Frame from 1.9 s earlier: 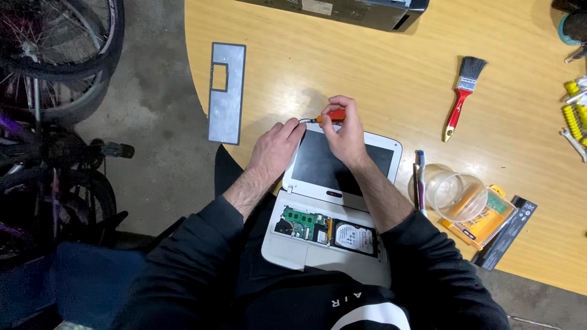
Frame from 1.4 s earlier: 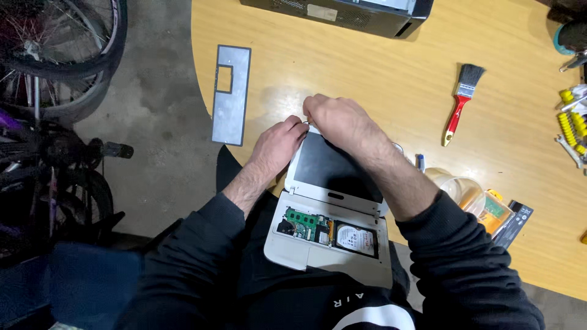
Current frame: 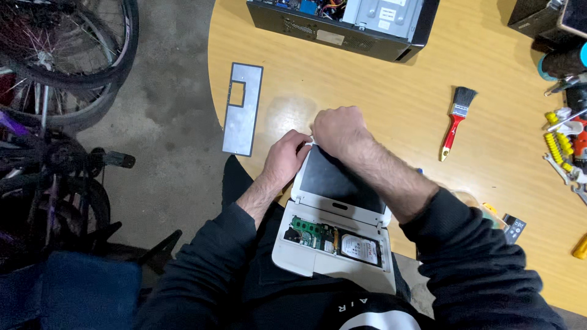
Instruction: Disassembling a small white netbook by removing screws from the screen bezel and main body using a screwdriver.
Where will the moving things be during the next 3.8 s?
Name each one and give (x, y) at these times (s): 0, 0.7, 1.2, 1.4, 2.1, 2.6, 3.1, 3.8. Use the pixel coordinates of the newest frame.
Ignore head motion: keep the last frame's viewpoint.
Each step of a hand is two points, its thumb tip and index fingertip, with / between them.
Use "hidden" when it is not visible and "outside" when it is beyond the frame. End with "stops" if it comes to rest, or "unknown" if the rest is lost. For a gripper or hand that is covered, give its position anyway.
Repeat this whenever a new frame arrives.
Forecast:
right hand: (320, 126)/(327, 130) (324, 128)/(329, 127) (320, 134)/(326, 115) (315, 125)/(328, 127) (323, 126)/(328, 129) (326, 135)/(326, 118) (312, 129)/(325, 130) (318, 128)/(322, 127)

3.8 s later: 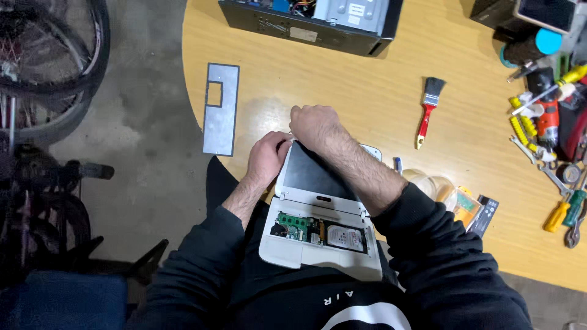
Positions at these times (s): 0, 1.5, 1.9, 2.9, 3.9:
small white netbook: (322, 202) (326, 196) (327, 208) (314, 193) (309, 210)
left hand: (291, 143)/(292, 138) (307, 193)/(304, 172) (327, 222)/(332, 202) (250, 166)/(254, 160) (269, 178)/(274, 163)
right hand: (298, 124)/(302, 122) (368, 171)/(362, 157) (354, 168)/(348, 157) (368, 183)/(379, 161) (359, 229)/(363, 198)

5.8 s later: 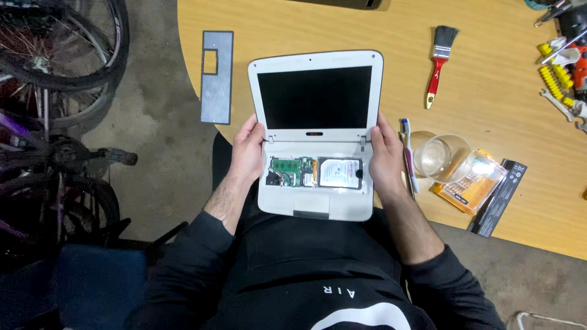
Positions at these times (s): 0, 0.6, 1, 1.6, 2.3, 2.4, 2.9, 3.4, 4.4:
small white netbook: (315, 138) (319, 119) stops
gray rectangular cover plate with cutout: (217, 78) (217, 78) (217, 78) (219, 83) (271, 174) (285, 180) (313, 180) (308, 177) (316, 175)
left hand: (263, 125)/(264, 112) (265, 108)/(264, 94) (261, 113)/(262, 104) (217, 128)/(214, 131) (230, 207)/(219, 197) (237, 196)/(231, 184) (246, 175)/(258, 163) (261, 178)/(258, 170) (267, 173)/(272, 169)
right hand: (377, 127)/(379, 107) (378, 110)/(383, 91) (375, 121)/(393, 100) (315, 172)/(316, 168) (322, 167)/(337, 132) (335, 174)/(340, 151) (368, 184)/(367, 181) (357, 188)/(375, 166) (367, 181)/(375, 167)

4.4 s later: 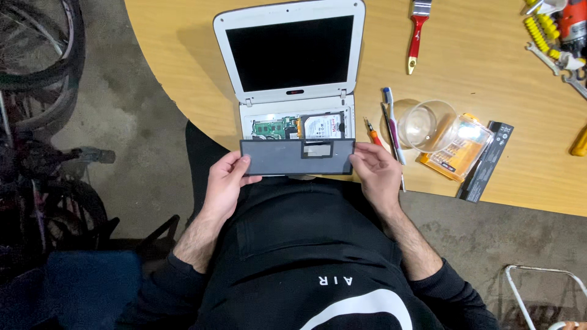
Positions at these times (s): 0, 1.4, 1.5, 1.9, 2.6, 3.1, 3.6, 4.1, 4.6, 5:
gray rectangular cover plate with cutout: (297, 157) (300, 135) (301, 132) (301, 129) (301, 129) (301, 128) (302, 128) (298, 128) (299, 127) (303, 124)
left hand: (246, 160)/(251, 155) (298, 158)/(300, 115) (301, 154)/(302, 111) (299, 150)/(304, 107) (303, 152)/(304, 106) (303, 144)/(311, 121) (261, 145)/(263, 126) (287, 144)/(287, 120) (331, 140)/(342, 129) (330, 133)/(348, 126)
right hand: (350, 158)/(359, 143) (343, 144)/(352, 130) (346, 142)/(353, 129) (345, 145)/(347, 134) (354, 141)/(351, 138) (341, 158)/(348, 140) (341, 170)/(348, 140) (343, 174)/(348, 138) (346, 168)/(349, 142) (360, 161)/(375, 149)

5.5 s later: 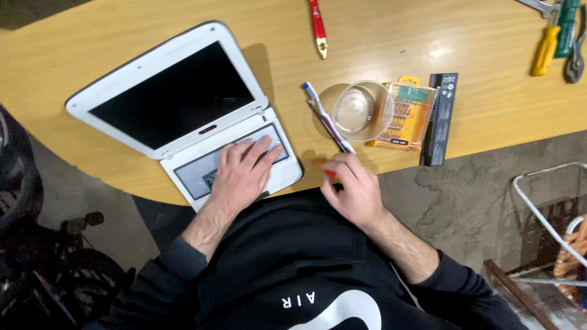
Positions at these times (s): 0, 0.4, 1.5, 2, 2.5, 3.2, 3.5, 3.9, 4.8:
small orange-handled screwdriver: (328, 171) (396, 132) (366, 107) (363, 110) (364, 110) (371, 117) (343, 140) (301, 141) (300, 141)
left hand: (270, 162)/(281, 146) (271, 162)/(283, 146) (269, 161)/(283, 145) (269, 161)/(283, 146) (270, 161)/(282, 145) (271, 161)/(282, 146) (271, 154)/(276, 146) (273, 145)/(270, 145) (269, 150)/(272, 142)
right hand: (325, 173)/(322, 169) (396, 135)/(396, 126) (360, 109)/(364, 99) (357, 109)/(360, 101) (358, 109)/(361, 101) (367, 115)/(373, 107) (340, 138)/(353, 123) (296, 140)/(304, 130) (295, 140)/(297, 133)

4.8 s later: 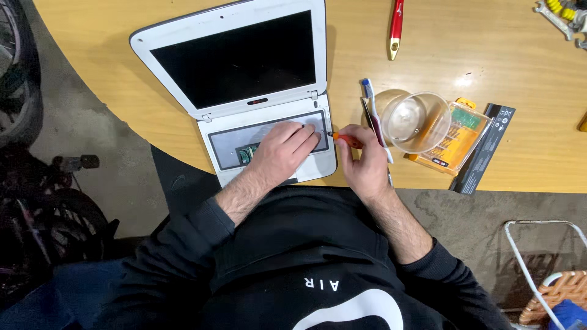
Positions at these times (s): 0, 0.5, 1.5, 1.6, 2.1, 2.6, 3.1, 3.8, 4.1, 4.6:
small orange-handled screwdriver: (347, 139) (345, 139) (335, 137) (334, 135) (323, 135) (322, 138) (325, 134) (325, 134) (327, 133) (322, 132)
right hand: (340, 137)/(346, 130) (338, 138)/(344, 130) (331, 139)/(333, 132) (329, 137)/(339, 134) (324, 135)/(345, 146) (327, 145)/(339, 147) (332, 133)/(342, 142) (323, 133)/(341, 138) (332, 133)/(344, 131) (326, 131)/(340, 140)

